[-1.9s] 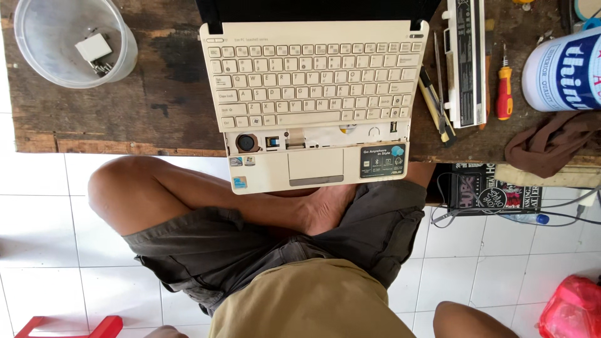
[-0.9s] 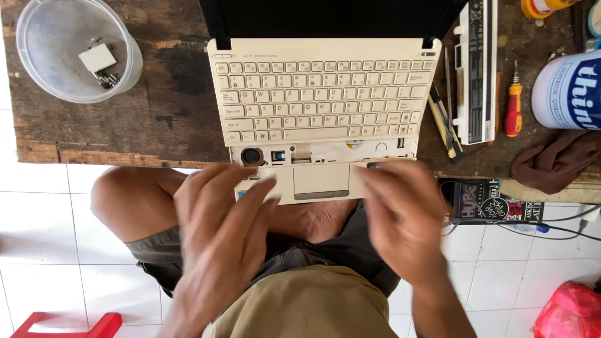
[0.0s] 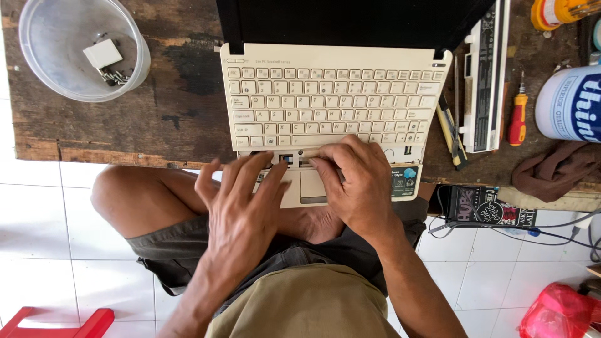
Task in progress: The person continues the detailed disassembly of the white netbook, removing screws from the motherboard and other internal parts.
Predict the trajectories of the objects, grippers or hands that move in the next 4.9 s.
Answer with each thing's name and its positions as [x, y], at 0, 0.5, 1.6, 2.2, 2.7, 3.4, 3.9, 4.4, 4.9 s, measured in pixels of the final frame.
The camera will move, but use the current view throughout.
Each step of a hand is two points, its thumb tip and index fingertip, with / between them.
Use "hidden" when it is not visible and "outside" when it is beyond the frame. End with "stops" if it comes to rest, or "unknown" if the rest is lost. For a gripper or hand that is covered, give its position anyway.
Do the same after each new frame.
thin metal pry tool: [456, 94] [455, 101] [471, 168] [386, 177] [387, 178] [387, 180] [374, 180] [372, 189] [358, 184]
left hand: [287, 180]/[286, 164] [307, 159]/[284, 133] [287, 149]/[242, 103] stops
right hand: [312, 158]/[315, 156] [468, 153]/[474, 142] [410, 164]/[415, 155] [343, 174]/[334, 156] [397, 206]/[395, 155] [346, 176]/[343, 169] [335, 175]/[334, 169] [334, 176]/[332, 170] [328, 183]/[325, 173]

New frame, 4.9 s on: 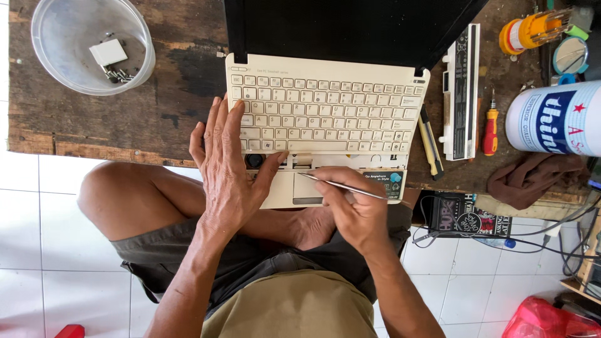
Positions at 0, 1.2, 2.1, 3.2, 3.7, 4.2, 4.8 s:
white netbook keyboard: [323, 114] [323, 114] [323, 114] [327, 118] [331, 122] [343, 139] outside
thin metal pry tool: [346, 187] [346, 173] [387, 180] [383, 178] [425, 196] [450, 197] [401, 188]
left hand: [282, 151]/[239, 105] [282, 150]/[239, 105] [281, 152]/[250, 114] [304, 153]/[301, 158] [263, 139]/[243, 109] [268, 154]/[255, 120] outside
right hand: [319, 183]/[316, 174] [311, 172]/[308, 169] [359, 168]/[348, 160] [361, 168]/[351, 157] [424, 162]/[422, 142] [428, 162]/[446, 141] [395, 162]/[406, 140]

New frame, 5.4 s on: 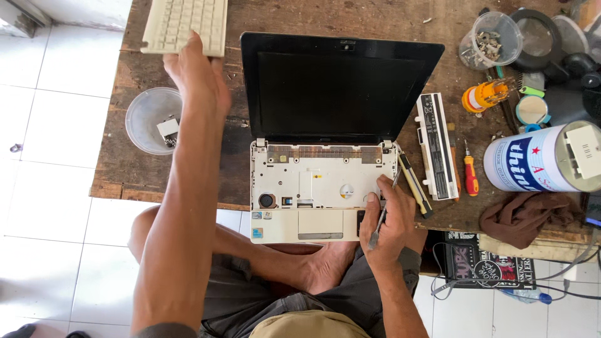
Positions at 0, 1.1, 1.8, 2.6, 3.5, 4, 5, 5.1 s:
white netbook keyboard: [186, 23] [231, 56] stops
thin metal pry tool: [384, 211] [415, 137] stops
red and yellow screwdriver: [470, 174] [470, 174] [468, 172] [418, 195] [420, 199] [410, 203] [417, 200] [413, 194]
left hand: [196, 41]/[175, 45] [254, 169]/[249, 149] [256, 153]/[251, 140] [253, 154]/[248, 136] [361, 225]/[371, 201] [362, 225]/[372, 202] [377, 202]/[377, 189] [377, 202]/[377, 189]
right hand: [373, 196]/[380, 181] [405, 148]/[412, 155] [459, 182]/[471, 179] [421, 187]/[416, 187] [412, 198]/[420, 190] [390, 189]/[399, 194] [409, 191]/[404, 183] [409, 199]/[409, 180]

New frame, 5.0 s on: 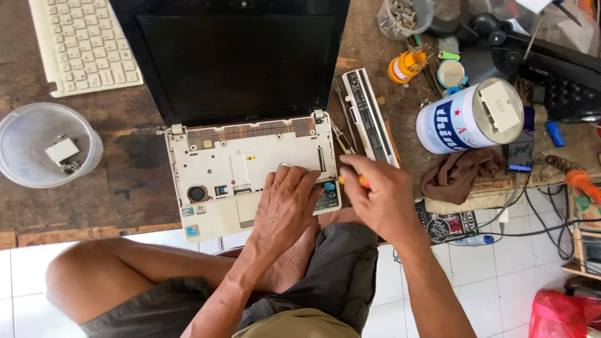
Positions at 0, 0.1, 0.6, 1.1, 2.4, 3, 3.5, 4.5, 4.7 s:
red and yellow screwdriver: [355, 181] [350, 176] [359, 176] [354, 178] [352, 176] [354, 179] [355, 178] [370, 160] [360, 137]
left hand: [320, 189]/[318, 176] [320, 189]/[318, 176] [319, 188]/[317, 176] [319, 188]/[317, 176] [332, 191]/[327, 179] [336, 189]/[325, 180] [337, 189]/[325, 181] [289, 171]/[300, 164] [285, 168]/[293, 159]
right hand: [347, 173]/[341, 166] [349, 181]/[344, 163] [341, 177]/[344, 157] [345, 175]/[349, 161] [341, 179]/[347, 161] [341, 173]/[340, 168] [349, 175]/[351, 164] [365, 156]/[367, 147] [350, 133]/[356, 124]

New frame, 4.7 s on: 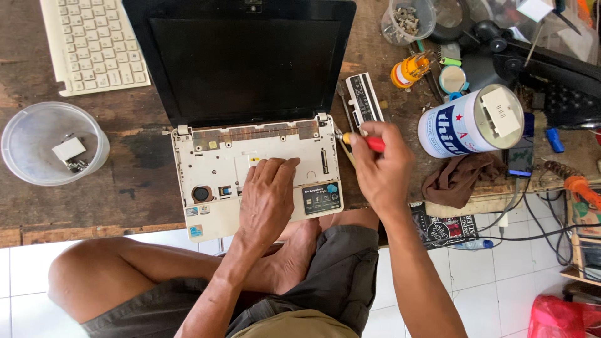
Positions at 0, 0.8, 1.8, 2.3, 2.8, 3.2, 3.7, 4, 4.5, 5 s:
red and yellow screwdriver: [364, 142] [359, 122] [352, 105] [349, 106] [354, 107] [358, 106] [360, 110] [366, 118] [331, 155] [356, 139]
right hand: [354, 137]/[360, 129] [351, 114]/[354, 107] [348, 109]/[348, 93] [338, 113]/[344, 88] [343, 101]/[349, 94] [350, 106]/[351, 91] [354, 112]/[356, 95] [362, 122]/[363, 104] [324, 160]/[325, 139] [346, 135]/[349, 121]

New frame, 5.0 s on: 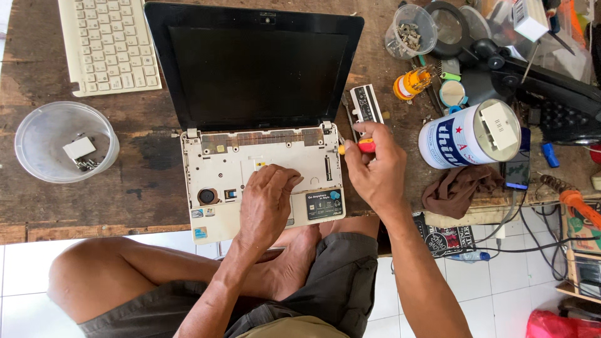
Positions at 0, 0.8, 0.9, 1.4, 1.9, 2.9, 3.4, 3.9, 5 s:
red and yellow screwdriver: [360, 146] [360, 154] [357, 155] [350, 152] [356, 152] [349, 148] [358, 145] [354, 152] [366, 160]
right hand: [350, 143]/[354, 129] [348, 146]/[352, 135] [345, 147]/[348, 138] [337, 146]/[337, 128] [344, 147]/[344, 137] [342, 153]/[344, 132] [335, 149]/[347, 130] [337, 150]/[346, 134] [359, 155]/[368, 137]

